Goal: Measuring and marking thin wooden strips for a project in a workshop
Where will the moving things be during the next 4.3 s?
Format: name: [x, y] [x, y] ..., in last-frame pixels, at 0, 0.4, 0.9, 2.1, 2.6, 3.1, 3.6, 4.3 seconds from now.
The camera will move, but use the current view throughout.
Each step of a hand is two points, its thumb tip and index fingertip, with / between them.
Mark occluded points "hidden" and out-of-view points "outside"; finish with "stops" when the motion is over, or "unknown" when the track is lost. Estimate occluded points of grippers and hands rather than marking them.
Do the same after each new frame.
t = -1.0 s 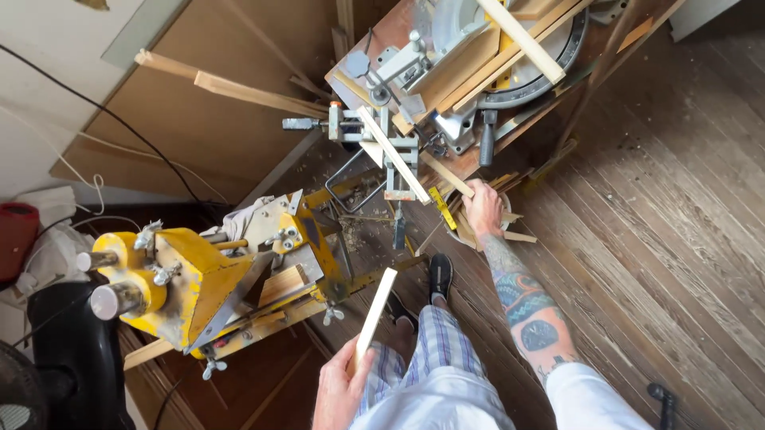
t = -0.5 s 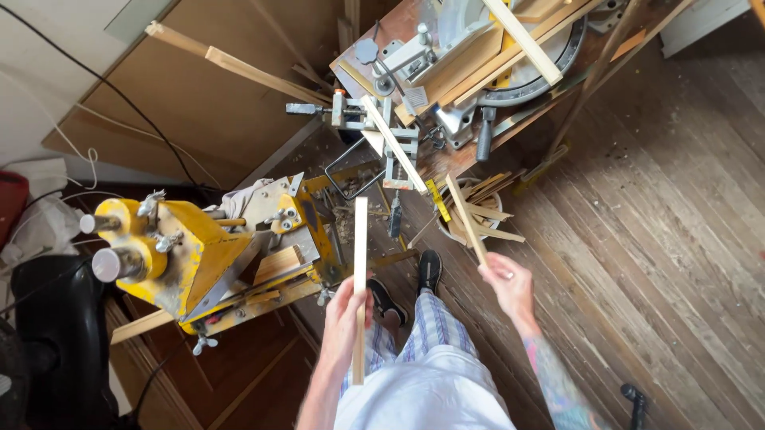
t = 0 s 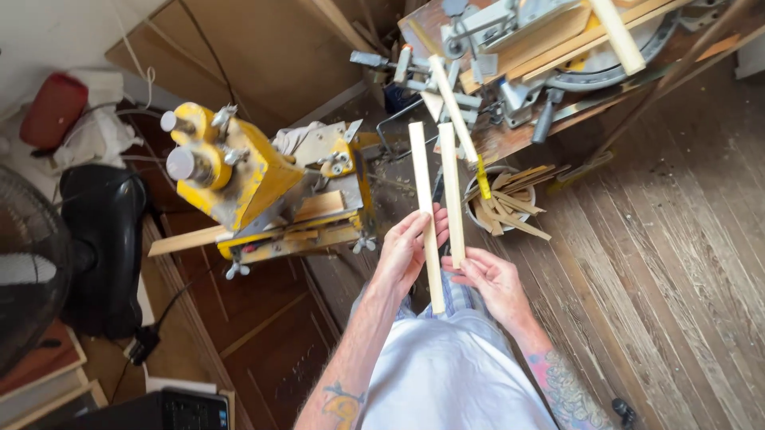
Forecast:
longer pale wooden strip: [427, 217] [410, 218] [396, 222] [397, 222] [393, 225] [381, 234] [390, 237] [386, 211]
shorter pale wooden strip: [453, 196] [429, 195] [414, 198] [403, 202] [396, 200] [458, 175] [503, 161] [476, 140]
left hand: [431, 215]/[438, 205] [406, 220]/[420, 204] [396, 231]/[405, 211] [397, 235]/[403, 218] [385, 228]/[400, 216] [376, 229]/[396, 217] [389, 226]/[410, 222] [376, 258]/[377, 220]
right hand: [460, 260]/[451, 248] [444, 259]/[436, 246] [428, 268]/[422, 254] [416, 272]/[411, 254] [415, 276]/[411, 255] [477, 237]/[477, 222] [517, 195]/[517, 186] [451, 201]/[453, 172]

